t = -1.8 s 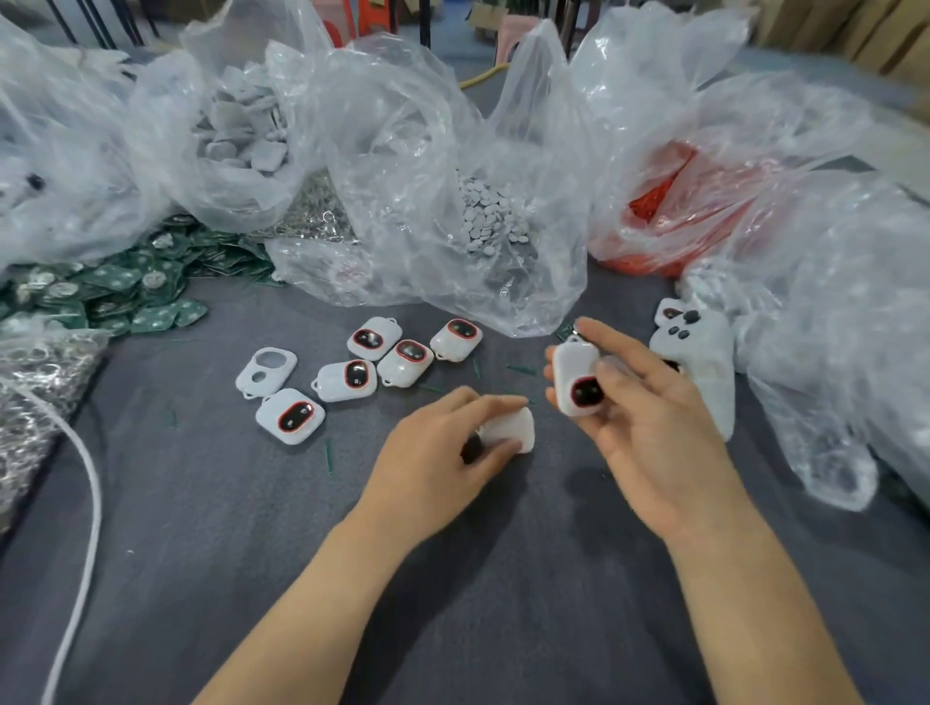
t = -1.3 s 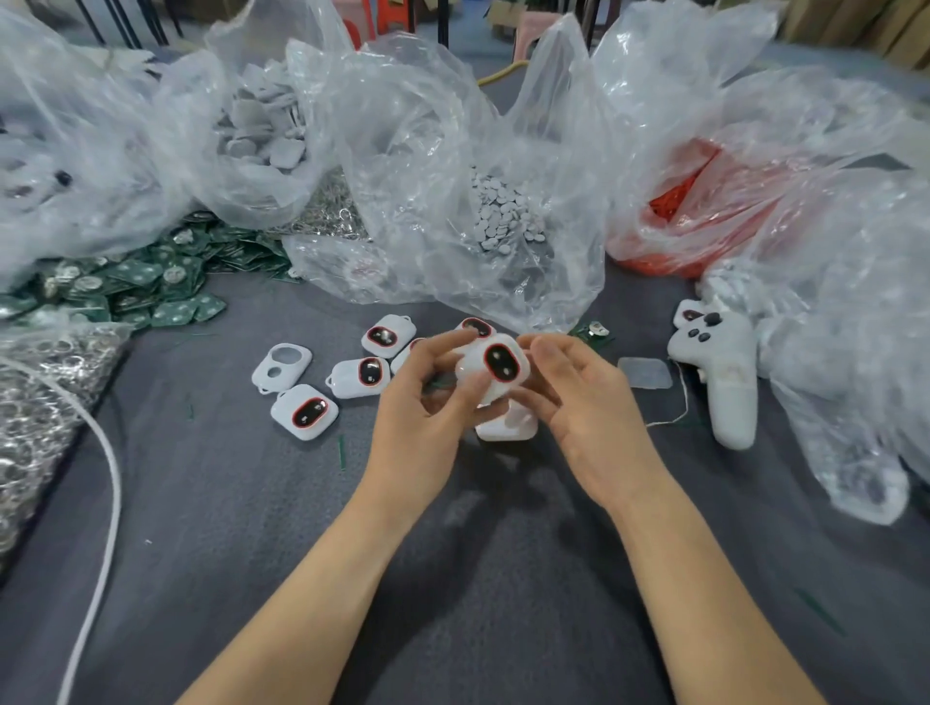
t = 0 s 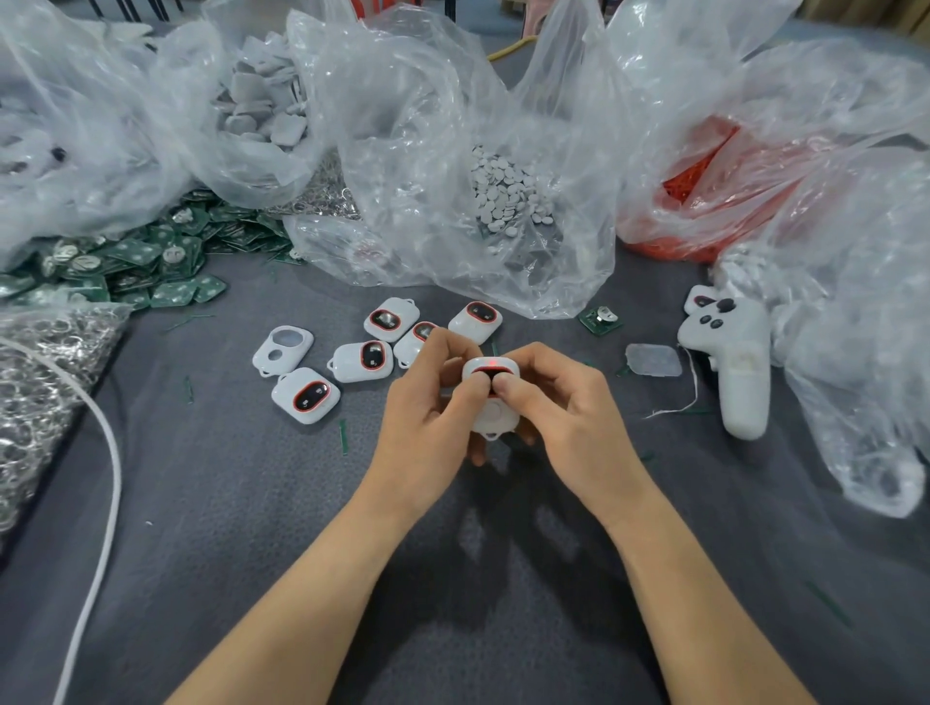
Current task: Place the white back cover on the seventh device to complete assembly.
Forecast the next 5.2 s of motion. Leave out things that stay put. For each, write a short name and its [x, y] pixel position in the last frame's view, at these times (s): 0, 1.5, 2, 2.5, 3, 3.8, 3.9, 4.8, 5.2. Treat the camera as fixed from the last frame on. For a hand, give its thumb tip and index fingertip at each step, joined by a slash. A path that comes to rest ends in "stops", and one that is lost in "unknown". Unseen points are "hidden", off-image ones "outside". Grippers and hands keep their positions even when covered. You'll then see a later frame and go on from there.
white device with red-ringed black face: [491, 390] [500, 377] [505, 378] [509, 388] [506, 389] [494, 380] [494, 377] [537, 387] [535, 408]
left hand: [485, 376]/[488, 379] [501, 396]/[514, 356] [510, 395]/[522, 354] [511, 402]/[528, 358] [528, 423]/[523, 354] [517, 407]/[516, 353] [515, 406]/[517, 339] [526, 406]/[544, 379] [531, 400]/[547, 401]
right hand: [493, 377]/[477, 383] [514, 356]/[488, 363] [518, 360]/[493, 365] [514, 365]/[499, 377] [496, 381]/[490, 376] [499, 372]/[478, 361] [492, 369]/[475, 363] [553, 398]/[546, 386] [534, 410]/[526, 419]

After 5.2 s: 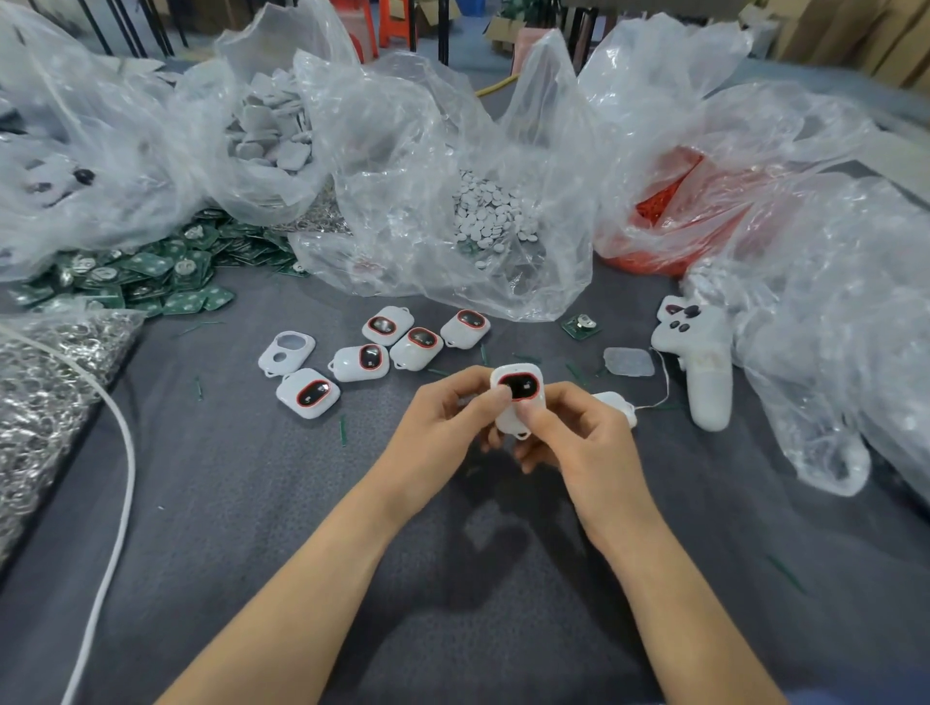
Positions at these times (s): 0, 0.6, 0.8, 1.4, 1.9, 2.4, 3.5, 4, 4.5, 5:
white device with red-ringed black face: [517, 398] [517, 408] [521, 410] [514, 408] [508, 399] [507, 402] [516, 406] [525, 418] [534, 426] [519, 424]
left hand: [513, 389]/[528, 393] [510, 388]/[529, 398] [517, 397]/[529, 398] [509, 398]/[520, 401] [509, 388]/[517, 392] [519, 396]/[520, 393] [511, 403]/[532, 385] [517, 411]/[540, 393] [528, 418]/[549, 401] [512, 418]/[527, 411]
right hand: [517, 401]/[510, 409] [529, 391]/[517, 420] [530, 390]/[517, 420] [524, 398]/[510, 416] [509, 411]/[504, 413] [507, 414]/[503, 413] [513, 416]/[510, 417] [525, 408]/[512, 423] [533, 412]/[528, 431] [518, 415]/[511, 431]

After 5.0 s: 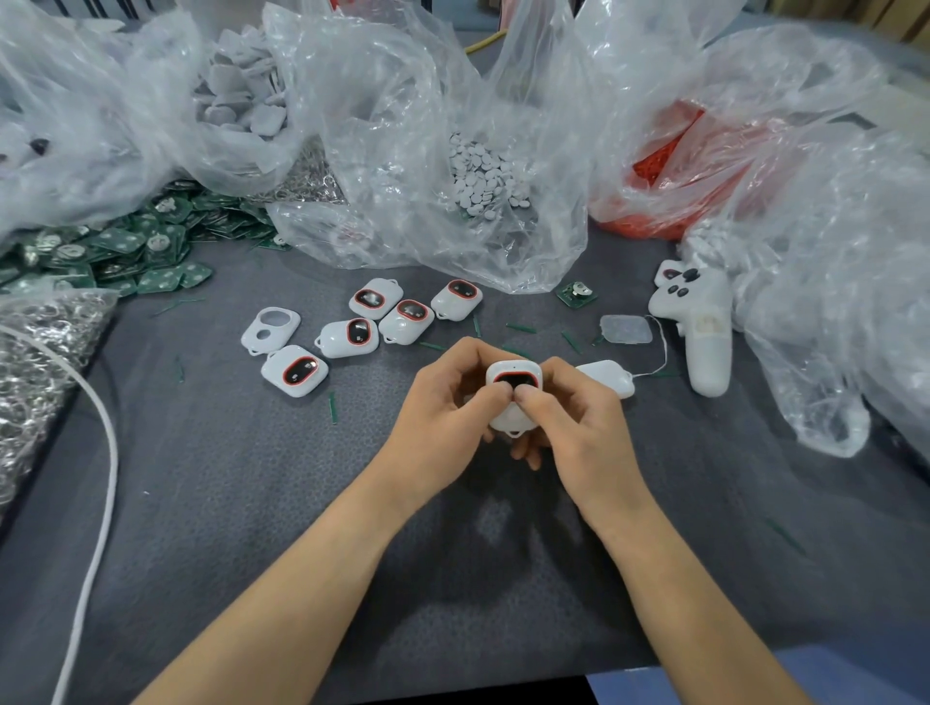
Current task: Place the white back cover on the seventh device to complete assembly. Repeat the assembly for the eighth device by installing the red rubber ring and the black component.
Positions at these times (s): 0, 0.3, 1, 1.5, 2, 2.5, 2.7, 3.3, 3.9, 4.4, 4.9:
white device with red-ringed black face: [514, 395] [517, 392] [397, 370] [389, 369] stops
red rubber ring: hidden hidden hidden hidden hidden [851, 87] outside hidden hidden hidden [528, 306]
left hand: [508, 389]/[523, 382] [510, 384]/[530, 373] [387, 305]/[416, 268] [489, 342]/[516, 293] [485, 342]/[517, 300] [482, 348]/[517, 313] [483, 350]/[520, 318] [472, 355]/[511, 323] [481, 357]/[525, 330] [484, 353]/[527, 336] [492, 310]/[531, 314]
right hand: [513, 386]/[507, 402] [516, 382]/[507, 396] [653, 169]/[637, 163] [650, 181]/[642, 184] [650, 175]/[644, 190] [853, 60]/[841, 72] [899, 238]/[914, 260] [781, 249]/[788, 235] [817, 252]/[823, 248] [863, 222]/[866, 236] [515, 315]/[524, 311]

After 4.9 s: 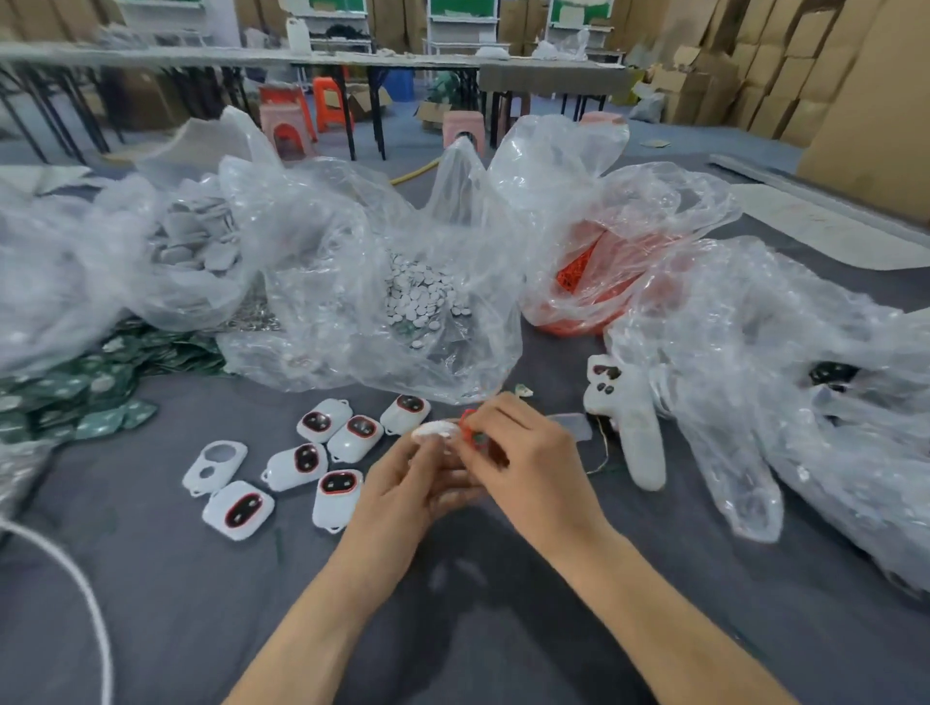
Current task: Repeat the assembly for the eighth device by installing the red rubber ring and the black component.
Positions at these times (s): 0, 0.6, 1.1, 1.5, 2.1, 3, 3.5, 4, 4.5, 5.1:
white front shell with two holes: [437, 433] [451, 442] [455, 456] [455, 457] [459, 454] [458, 458] [460, 455] stops
red rubber ring: [468, 424] [502, 429] [475, 434] [474, 436] [470, 442] [464, 440] [462, 439] [463, 438] [464, 441] [464, 433]
left hand: [433, 433]/[471, 433] [445, 442]/[452, 402] [463, 447]/[432, 451] [462, 448]/[446, 407] [462, 448]/[466, 413] [459, 445]/[467, 418] [452, 441]/[470, 417] [461, 447]/[473, 415] stops
right hand: [457, 435]/[465, 429] [500, 422]/[493, 422] [477, 444]/[466, 421] [475, 449]/[475, 416] [473, 453]/[473, 428] [466, 456]/[471, 434] [456, 450]/[459, 445] [468, 442]/[465, 460] [467, 441]/[468, 465] [481, 441]/[470, 447]

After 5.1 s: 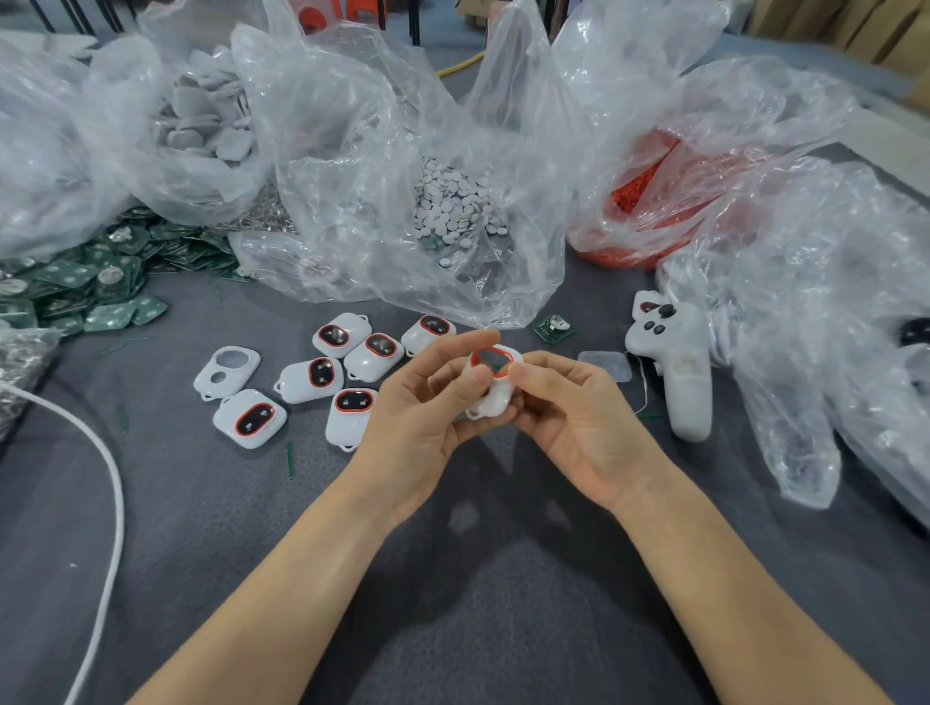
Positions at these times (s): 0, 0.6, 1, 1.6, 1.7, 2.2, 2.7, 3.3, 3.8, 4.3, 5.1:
white front shell with two holes: [491, 381] [496, 393] [492, 392] [495, 395] [489, 394] [491, 399] [483, 393] [486, 416] [469, 393] [458, 373] [473, 375]
red rubber ring: [493, 360] [496, 375] [494, 380] [486, 392] [479, 392] [481, 394] hidden hidden [473, 378] hidden hidden
black oval component: hidden hidden hidden hidden hidden hidden hidden [908, 319] [546, 335] [497, 344] [494, 371]
left hand: [488, 375]/[500, 338] [510, 391]/[512, 361] [499, 393]/[502, 357] [518, 423]/[518, 350] [517, 416]/[514, 346] [516, 422]/[520, 357] [484, 407]/[512, 356] [477, 399]/[519, 387] [480, 383]/[491, 344] [444, 350]/[463, 313] [458, 365]/[478, 333]
right hand: [510, 371]/[497, 377] [506, 384]/[501, 388] [505, 388]/[500, 392] [498, 371]/[502, 400] [530, 365]/[529, 396] [906, 371]/[906, 351] [894, 380]/[908, 349] [917, 308]/[913, 305] [551, 355]/[577, 353] [507, 360]/[508, 343] [495, 365]/[509, 351]

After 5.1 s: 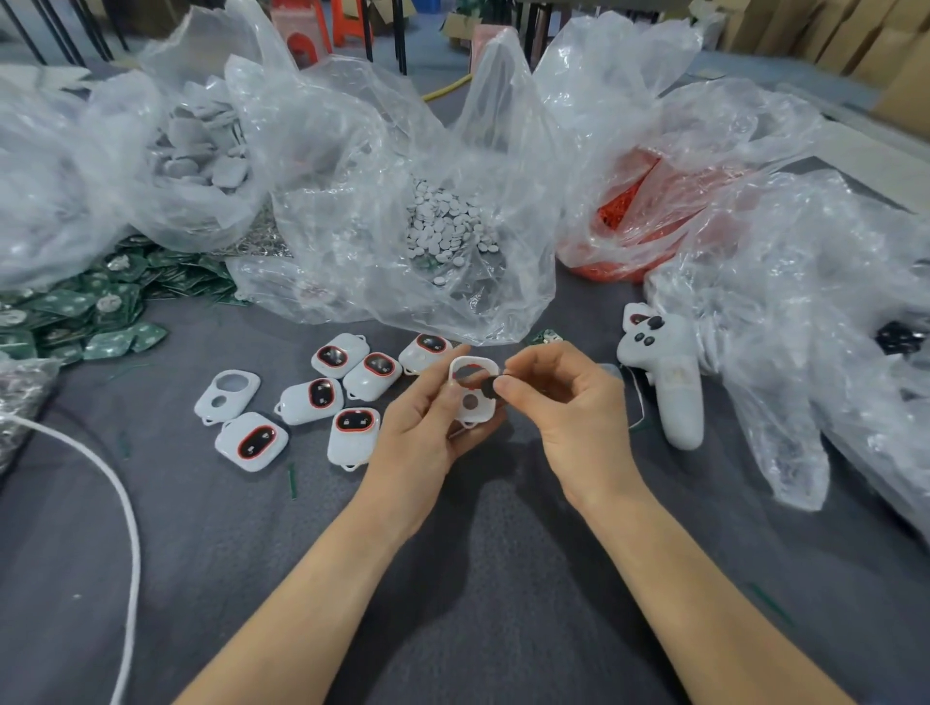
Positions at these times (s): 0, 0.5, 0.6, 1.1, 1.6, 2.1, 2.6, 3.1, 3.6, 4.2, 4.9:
white front shell with two holes: [472, 391] [487, 398] [489, 398] [497, 403] [487, 412] [482, 418] [455, 389] [443, 380] [459, 391] [461, 395] [471, 400]
black oval component: [493, 387] [487, 382] [488, 383] [493, 387] [485, 395] [480, 402] [451, 375] [427, 372] [446, 400] [451, 405] [459, 409]
small white button: hidden hidden hidden hidden hidden hidden hidden hidden [504, 368] [518, 359] [489, 384]
left hand: [457, 381]/[476, 350] [477, 391]/[495, 366] [477, 391]/[497, 367] [488, 398]/[506, 374] [468, 404]/[493, 385] [469, 410]/[485, 395] [446, 380]/[452, 367] [437, 365]/[449, 353] [449, 386]/[443, 379] [448, 385]/[447, 379] [459, 387]/[455, 384]
right hand: [493, 380]/[507, 367] [490, 377]/[492, 363] [492, 379]/[492, 364] [489, 386]/[494, 360] [477, 393]/[484, 377] [488, 400]/[486, 397] [468, 277]/[458, 284] [452, 271]/[449, 283] [502, 376]/[504, 371] [512, 364]/[520, 359] [481, 390]/[503, 386]

